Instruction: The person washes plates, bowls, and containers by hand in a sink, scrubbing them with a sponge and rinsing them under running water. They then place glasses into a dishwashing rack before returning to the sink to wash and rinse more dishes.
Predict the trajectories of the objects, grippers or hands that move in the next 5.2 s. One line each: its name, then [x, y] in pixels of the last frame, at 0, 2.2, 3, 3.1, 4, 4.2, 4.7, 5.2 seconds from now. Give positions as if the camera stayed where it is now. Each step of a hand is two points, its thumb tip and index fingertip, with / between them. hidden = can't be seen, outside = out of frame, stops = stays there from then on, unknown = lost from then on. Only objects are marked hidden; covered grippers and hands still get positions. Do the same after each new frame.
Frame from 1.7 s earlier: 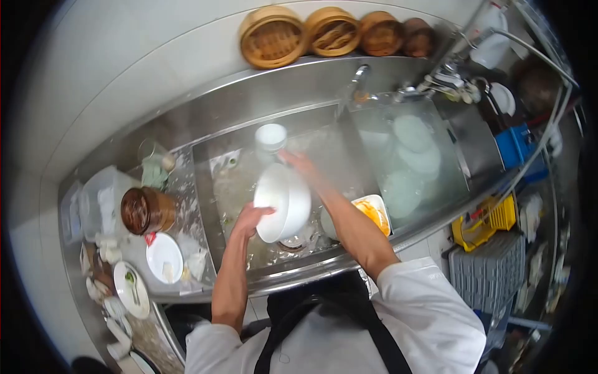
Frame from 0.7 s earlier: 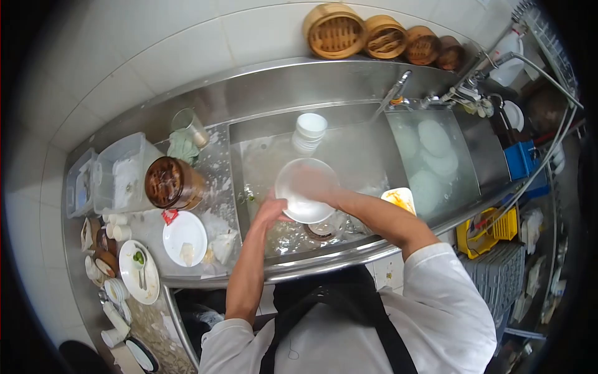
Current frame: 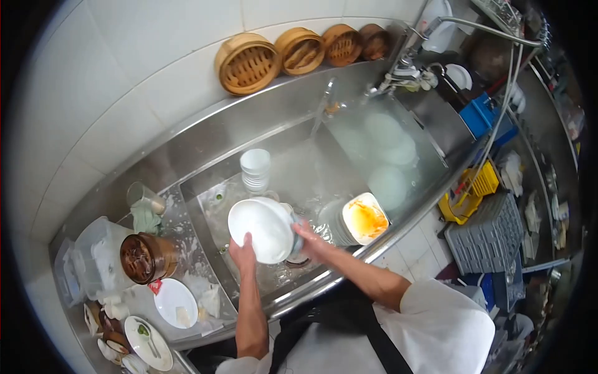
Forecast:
square white dish with orange sauce: [365, 218] [365, 218] [351, 229] [350, 228] [297, 166] [297, 166] [302, 164] [301, 167]
left hand: [251, 232]/[248, 225] [306, 151]/[304, 146] [345, 232]/[336, 223] [345, 229]/[344, 226] [299, 182]/[290, 180] [293, 177]/[282, 176] [293, 174]/[281, 172] [286, 174]/[281, 179]
right hand: [287, 225]/[287, 217] [343, 174]/[341, 173] [360, 213]/[360, 193] [359, 217]/[358, 197] [303, 177]/[296, 171] [303, 178]/[296, 173] [297, 168]/[296, 166] [333, 143]/[332, 142]

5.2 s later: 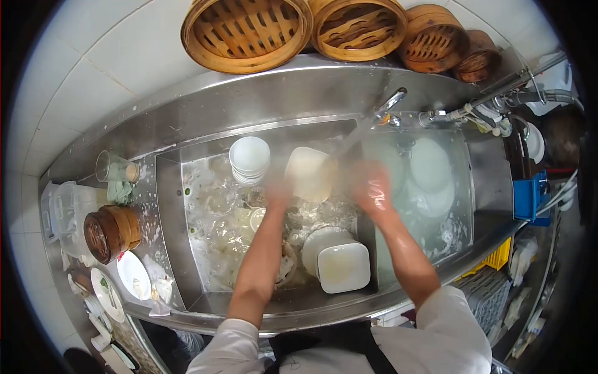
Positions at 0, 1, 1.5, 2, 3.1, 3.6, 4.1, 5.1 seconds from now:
blue and green sponge: hidden hidden [88, 218] [47, 216] [369, 269] [336, 231] [279, 209] [362, 144]
square white dish with orange sauce: [310, 174] [318, 178] [316, 179] [316, 179] [329, 197] [333, 206] [270, 223] [464, 202]
left hand: [287, 178]/[280, 179] [303, 212]/[300, 201] [72, 221]/[69, 219] [51, 210]/[43, 205] [330, 184]/[328, 170] [308, 199]/[308, 178] [246, 224]/[251, 216] [322, 198]/[316, 186]
right hand: [357, 178]/[357, 174] [309, 176]/[306, 166] [347, 145]/[341, 149] [292, 145]/[302, 121] [370, 267]/[367, 251] [332, 226]/[334, 213] [275, 206]/[278, 201] [380, 136]/[367, 127]

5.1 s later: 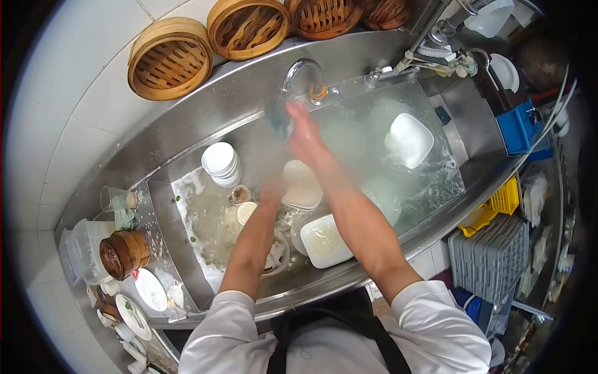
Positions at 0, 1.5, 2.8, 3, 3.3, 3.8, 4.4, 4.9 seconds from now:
blue and green sponge: [279, 117] hidden [388, 166] [351, 159] [281, 149] [298, 226] [416, 156] [271, 222]
square white dish: [301, 184] [395, 147] [422, 150] stops
square white dish: hidden [300, 170] [364, 145] [375, 154] stops
square white dish: hidden hidden [295, 182] [294, 180] [279, 182] [287, 186] [432, 159] [434, 183]
square white dish: hidden hidden hidden hidden hidden hidden [293, 193] [272, 185]
left hand: [293, 180]/[285, 171] [281, 112]/[282, 113] [294, 156]/[278, 141] [279, 176]/[273, 169] [265, 181]/[261, 171] [272, 194]/[272, 188] [284, 176]/[284, 167] [259, 176]/[252, 165]
right hand: [292, 106]/[290, 103] [396, 166]/[402, 170] [365, 165]/[385, 159] [307, 179]/[328, 164] [276, 152]/[283, 141] [304, 204]/[299, 194] [397, 156]/[410, 151] [277, 204]/[272, 208]

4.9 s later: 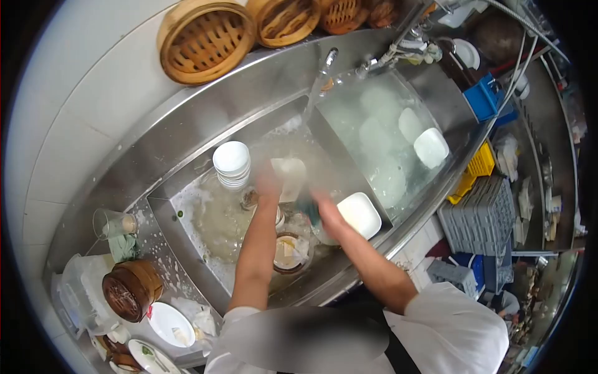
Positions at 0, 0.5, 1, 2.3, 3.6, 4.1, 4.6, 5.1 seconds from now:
blue and green sponge: [309, 208] [327, 197] [300, 163] hidden [254, 160] hidden hidden hidden
square white dish: [287, 180] [290, 184] [308, 177] [424, 137] stops
square white dish: [358, 216] [358, 216] [358, 216] [358, 216] [351, 227] [306, 233] [244, 238] [303, 119]
square white dish: hidden hidden hidden hidden hidden hidden [346, 243] [350, 222]
left hand: [272, 173]/[263, 162] [281, 174]/[275, 164] [290, 173]/[282, 165] [286, 171]/[275, 165] [341, 200]/[340, 202] [241, 264]/[230, 253] [238, 240]/[241, 234] [332, 203]/[327, 192]
right hand: [313, 187]/[304, 195] [323, 200]/[323, 186] [305, 169]/[305, 162] [292, 151]/[289, 153] [260, 137]/[243, 136] [107, 313]/[100, 311] [264, 231]/[256, 222] [311, 137]/[311, 130]

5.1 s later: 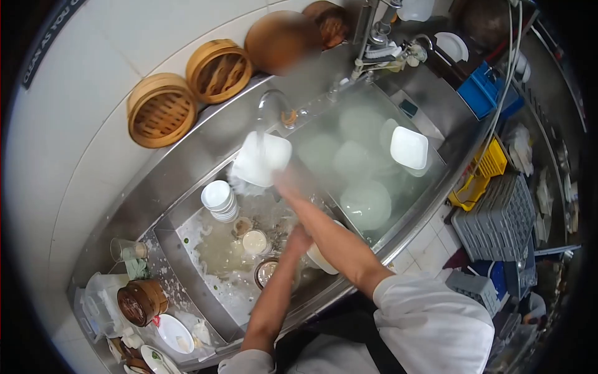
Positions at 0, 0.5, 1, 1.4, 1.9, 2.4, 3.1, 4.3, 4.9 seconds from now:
blue and green sponge: hidden hidden hidden [310, 188] [295, 206] [296, 220] hidden [101, 311] [101, 321]
square white dish: [262, 159] [335, 135] [335, 135] hidden hidden hidden hidden hidden hidden
square white dish: [327, 248] [260, 203] [252, 223] [332, 139] stops
square white dish: hidden [323, 245] [323, 245] [323, 245] [315, 248] [285, 230] [318, 194] hidden hidden
square white dish: hidden hidden hidden hidden hidden [327, 248] [327, 248] [202, 287] [218, 282]
left hand: [312, 229]/[307, 220] [262, 216]/[255, 206] [251, 226]/[256, 222] [262, 145]/[261, 143] [306, 236]/[300, 235] [284, 230]/[282, 220] [306, 209]/[299, 205] [208, 294]/[202, 284] [220, 285]/[210, 277]
right hand: [277, 173]/[280, 165] [271, 198]/[275, 186] [257, 214]/[255, 202] [313, 169]/[312, 172] [296, 198]/[294, 193] [292, 226]/[301, 210] [337, 199]/[345, 180] [103, 311]/[101, 310] [106, 325]/[95, 317]

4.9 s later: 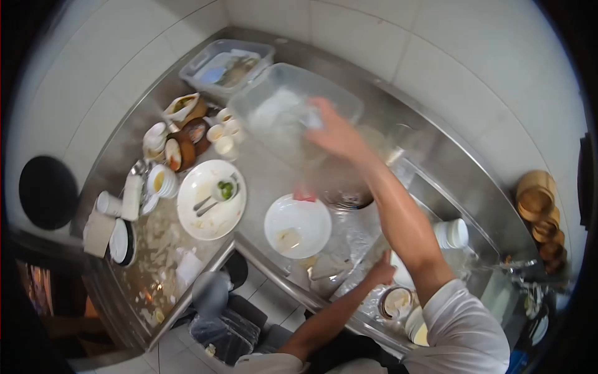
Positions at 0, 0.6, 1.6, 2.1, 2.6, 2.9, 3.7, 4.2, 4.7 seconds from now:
blue and green sponge: [311, 118] hidden [494, 304] [476, 298] [459, 292] [449, 289] [487, 352] [480, 331] [469, 303]
square white dish: [403, 269] [474, 286] [520, 310] stops
square white dish: [420, 330] [420, 330] [446, 333] [478, 308] [533, 313] [533, 313] [533, 313] hidden hidden
square white dish: hidden hidden hidden [462, 333] [438, 330] [474, 295] [494, 337] [494, 319] [494, 319]
square white dish: hidden hidden hidden hidden hidden [453, 329] [435, 328] [461, 295] [448, 307]
left hand: [392, 268]/[387, 250] [460, 277]/[461, 274] [443, 319]/[440, 317] [446, 297]/[447, 295] [433, 317]/[434, 308] [453, 296]/[455, 288] [432, 318]/[430, 308] [443, 295]/[449, 283] [443, 306]/[441, 305]
right hand: [311, 131]/[310, 103] [487, 297]/[485, 286] [503, 300]/[503, 293] [486, 299]/[484, 293] [491, 308]/[489, 309] [449, 291]/[455, 287] [487, 348]/[488, 352] [455, 292]/[457, 286] [478, 304]/[477, 298]

